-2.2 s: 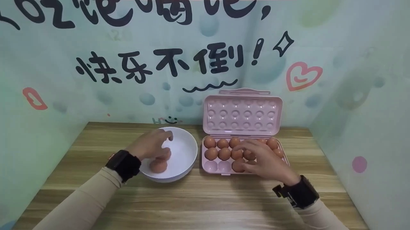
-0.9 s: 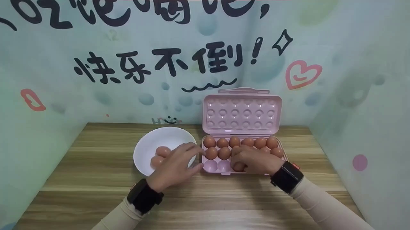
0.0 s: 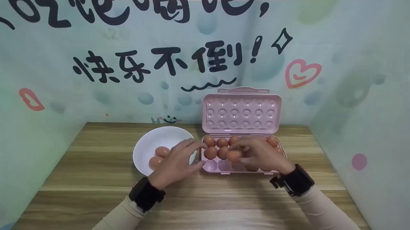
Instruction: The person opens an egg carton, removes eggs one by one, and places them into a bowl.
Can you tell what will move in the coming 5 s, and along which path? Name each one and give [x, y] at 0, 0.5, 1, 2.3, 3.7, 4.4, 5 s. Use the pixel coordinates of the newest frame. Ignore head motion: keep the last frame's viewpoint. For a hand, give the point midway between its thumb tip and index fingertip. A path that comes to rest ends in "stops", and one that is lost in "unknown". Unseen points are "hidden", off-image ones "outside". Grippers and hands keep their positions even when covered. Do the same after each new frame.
brown egg: [234, 155] [227, 151] [223, 154] [185, 149] [171, 161] stops
left hand: [204, 150] [219, 146] [224, 150] [186, 145] [170, 155] [182, 147] [198, 151]
right hand: [232, 153] [225, 145] [223, 148] [234, 146] [241, 150] [244, 154] [247, 159]

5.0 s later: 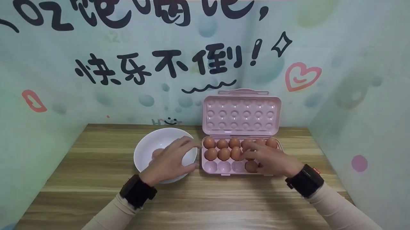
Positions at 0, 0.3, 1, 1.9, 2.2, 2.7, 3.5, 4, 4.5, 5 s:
brown egg: [251, 166] [251, 166] [252, 166] [234, 153] [229, 154] [226, 156] [196, 151] [176, 161] [166, 167] [165, 169]
left hand: [198, 152] [206, 153] [210, 153] [223, 149] [226, 151] [227, 152] [197, 147] [176, 157] [168, 163] [165, 163]
right hand: [247, 160] [249, 162] [251, 163] [233, 147] [229, 149] [227, 150] [236, 148] [249, 145] [253, 152] [256, 154]

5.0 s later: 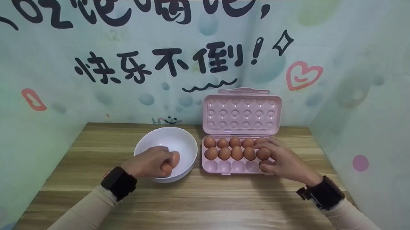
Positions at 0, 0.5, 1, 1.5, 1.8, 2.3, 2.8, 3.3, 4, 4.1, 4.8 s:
brown egg: [265, 167] [265, 167] [265, 167] [265, 167] [266, 166] [265, 167] [263, 163] [240, 153] [225, 159] [223, 161] [202, 152]
left hand: [165, 162] [166, 161] [184, 150] [205, 154] [213, 157] [215, 159] [215, 158] [216, 153] [223, 156] [224, 157] [205, 148]
right hand: [256, 153] [258, 153] [262, 156] [260, 158] [262, 160] [266, 163] [261, 161] [239, 148] [227, 154] [226, 156] [234, 150]

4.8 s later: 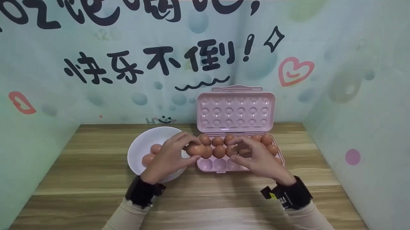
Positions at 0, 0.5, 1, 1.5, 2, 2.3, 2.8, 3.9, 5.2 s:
brown egg: [196, 150] [165, 148] [158, 154] [161, 156] [163, 157] [164, 158] hidden [166, 159] [166, 159]
brown egg: [277, 162] [277, 162] [277, 162] [277, 162] [277, 162] [277, 162] [277, 162] [274, 162] [237, 153]
left hand: [199, 146] [168, 145] [159, 151] [163, 152] [166, 154] [165, 152] [181, 146] [215, 155] [217, 153]
right hand: [228, 148] [242, 140] [242, 142] [242, 143] [242, 144] [246, 143] [268, 148] [272, 156] [237, 146]

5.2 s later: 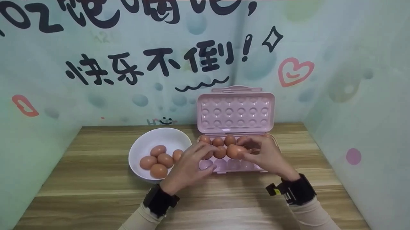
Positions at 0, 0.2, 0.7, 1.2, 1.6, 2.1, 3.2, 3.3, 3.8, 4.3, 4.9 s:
brown egg: [236, 152] [230, 153] [222, 159] [215, 157] [188, 149] [153, 159] [146, 168] stops
left hand: [216, 153] [217, 152] [220, 155] [216, 153] [188, 146] [155, 154] [155, 158] [155, 158] [152, 157] [174, 146] [186, 150]
right hand: [236, 146] [230, 146] [223, 151] [222, 152] [233, 143] [240, 139] [238, 144] [237, 144] [232, 145] [218, 142] [208, 145]

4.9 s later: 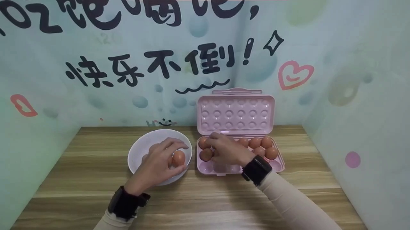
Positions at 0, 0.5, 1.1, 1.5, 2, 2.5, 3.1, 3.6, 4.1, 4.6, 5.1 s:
brown egg: [206, 155] [205, 155] [206, 153] [210, 150] [212, 152] [209, 155] [202, 154] [178, 146] [175, 159] [174, 162] [174, 167]
left hand: [187, 153] [187, 154] [186, 152] [190, 149] [200, 149] [208, 152] [203, 150] [182, 144] [174, 157] [176, 161] [176, 162]
right hand: [208, 148] [205, 152] [203, 148] [208, 145] [212, 146] [211, 150] [210, 150] [218, 144] [224, 141] stops

